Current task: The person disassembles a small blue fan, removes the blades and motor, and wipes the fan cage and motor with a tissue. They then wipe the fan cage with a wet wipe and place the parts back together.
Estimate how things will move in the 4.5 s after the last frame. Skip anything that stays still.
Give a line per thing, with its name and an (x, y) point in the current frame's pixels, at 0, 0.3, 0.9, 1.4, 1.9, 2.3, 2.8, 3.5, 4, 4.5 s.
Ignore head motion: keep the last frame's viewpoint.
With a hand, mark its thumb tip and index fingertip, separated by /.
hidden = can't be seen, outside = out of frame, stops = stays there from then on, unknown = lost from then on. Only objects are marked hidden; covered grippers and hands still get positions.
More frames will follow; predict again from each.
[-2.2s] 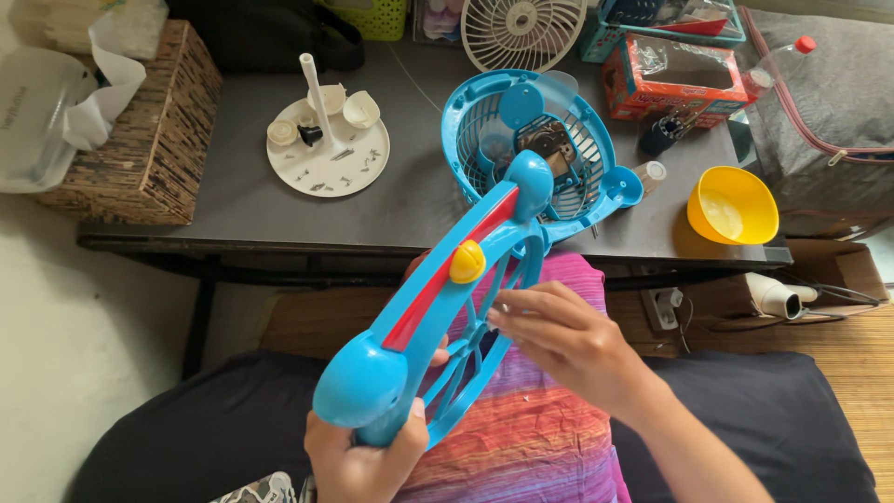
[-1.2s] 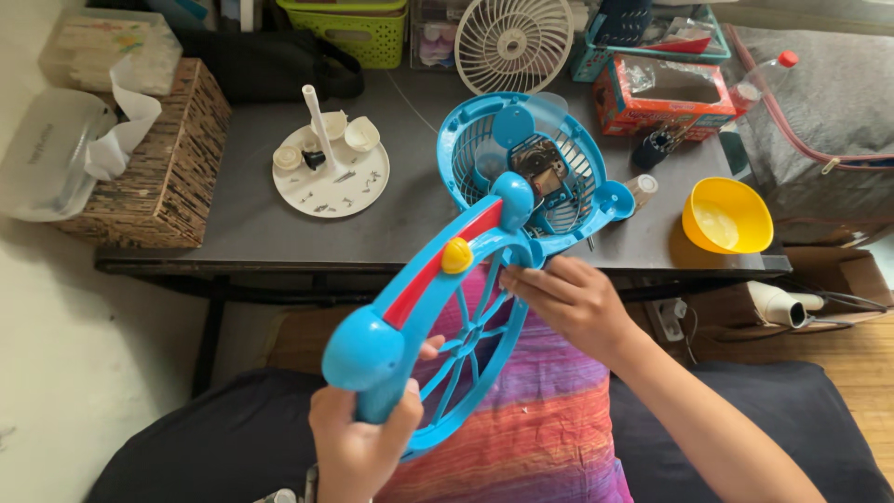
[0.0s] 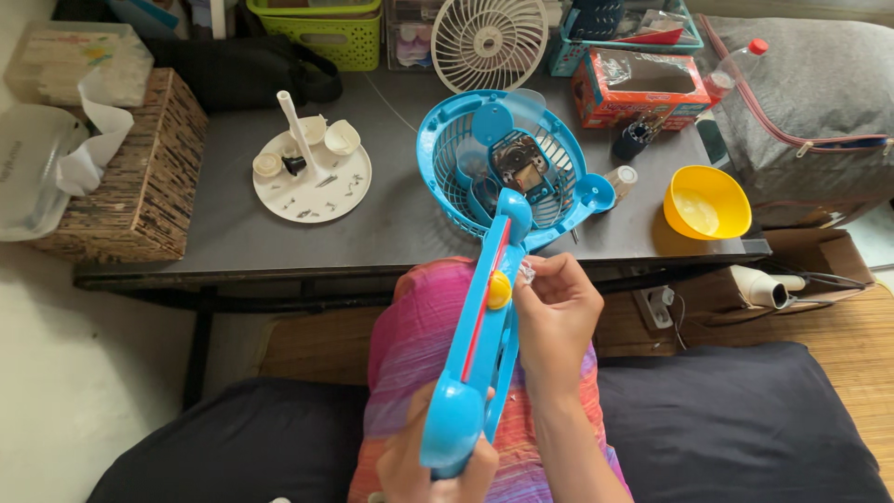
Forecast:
blue spoked front fan grille with red and yellow trim: (485, 342) (478, 336) (475, 327) (491, 318) (491, 317) (484, 331) (455, 319) (470, 317) (473, 325) (481, 321)
small crumpled white wipe: (525, 274) (516, 299) (526, 277) (519, 295) (513, 313) (508, 326) (498, 279) (500, 266) (495, 305) (528, 305)
left hand: (481, 429)/(467, 393) (470, 411)/(455, 385) (456, 395)/(450, 363) (482, 396)/(471, 362) (471, 385)/(459, 340) (464, 383)/(455, 343) (418, 356)/(416, 328) (451, 359)/(456, 328) (447, 359)/(444, 327) (459, 352)/(447, 331)
right hand: (517, 267)/(527, 277) (508, 300)/(518, 308) (540, 294)/(536, 268) (539, 291)/(527, 262) (537, 282)/(530, 260) (516, 346)/(507, 323) (499, 287)/(489, 282) (489, 272)/(499, 258) (487, 316)/(503, 307) (539, 326)/(539, 296)

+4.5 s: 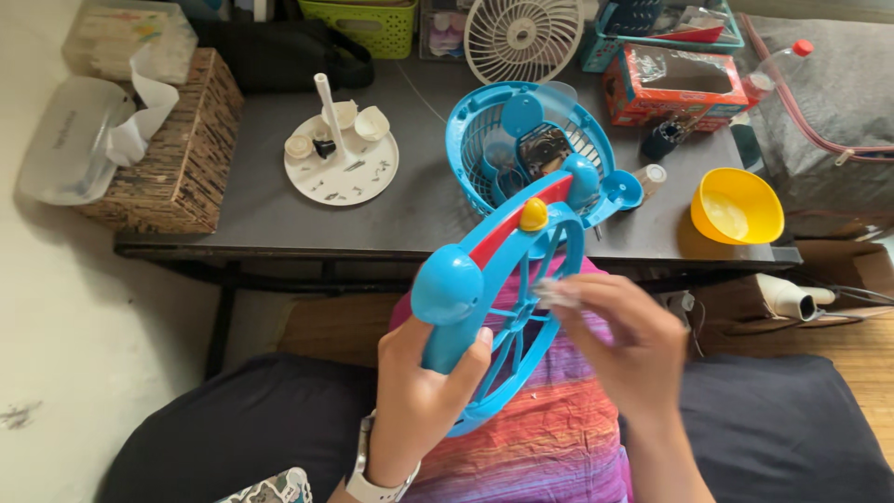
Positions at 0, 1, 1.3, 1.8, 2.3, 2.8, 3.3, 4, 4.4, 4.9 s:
blue spoked front fan grille with red and yellow trim: (510, 305) (508, 295) (518, 278) (519, 272) (417, 270) (193, 343) (200, 348) (199, 348) (198, 345) (223, 352)
small crumpled white wipe: (553, 295) (503, 299) (556, 267) (514, 228) (647, 242) (553, 325) (559, 356) stops
left hand: (487, 333)/(475, 312) (476, 299)/(472, 293) (477, 234)/(484, 237) (493, 206)/(509, 213) (229, 249)/(273, 201) (92, 399)/(83, 366) (115, 409)/(91, 378) (62, 416)/(45, 378) (62, 414)/(43, 376) (143, 383)/(133, 354)
right hand: (564, 315)/(566, 285) (515, 321)/(500, 292) (566, 285)/(553, 257) (533, 264)/(516, 238) (635, 257)/(634, 241) (556, 332)/(557, 319) (545, 401)/(546, 382) (515, 324)/(509, 308) (489, 306)/(491, 294) (536, 289)/(541, 276)

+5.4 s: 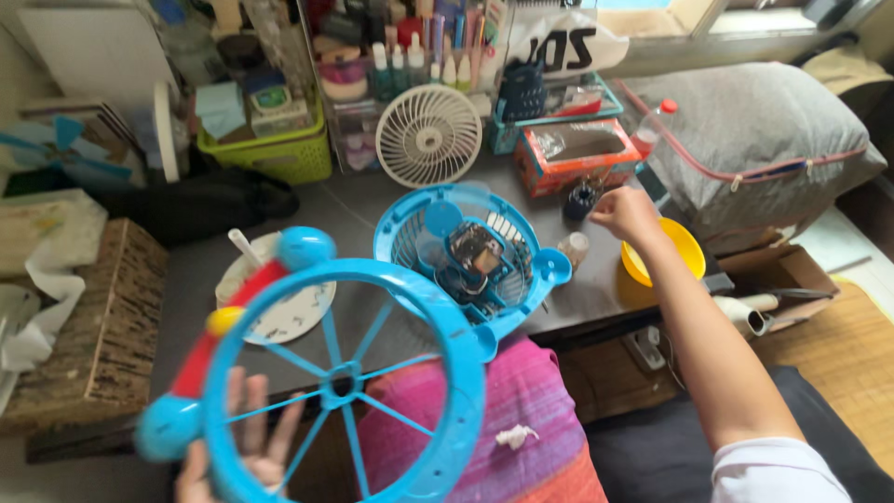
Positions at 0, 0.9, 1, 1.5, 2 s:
blue spoked front fan grille with red and yellow trim: (341, 384) (335, 399) (345, 391) (402, 365) (452, 346)
small crumpled white wipe: (514, 437) (514, 437) (514, 437) (514, 437) (529, 478)
blue rear fan cage with motor: (461, 258) (452, 259) (442, 253) (444, 227) (444, 227)
left hand: (191, 442)/(220, 386) (176, 467)/(207, 403) (192, 456)/(225, 394) (277, 404)/(302, 353) (347, 371)/(359, 334)
right hand: (589, 217)/(598, 213) (507, 332)/(502, 306) (498, 326)/(493, 303) (538, 309)/(543, 302) (526, 485)/(527, 467)

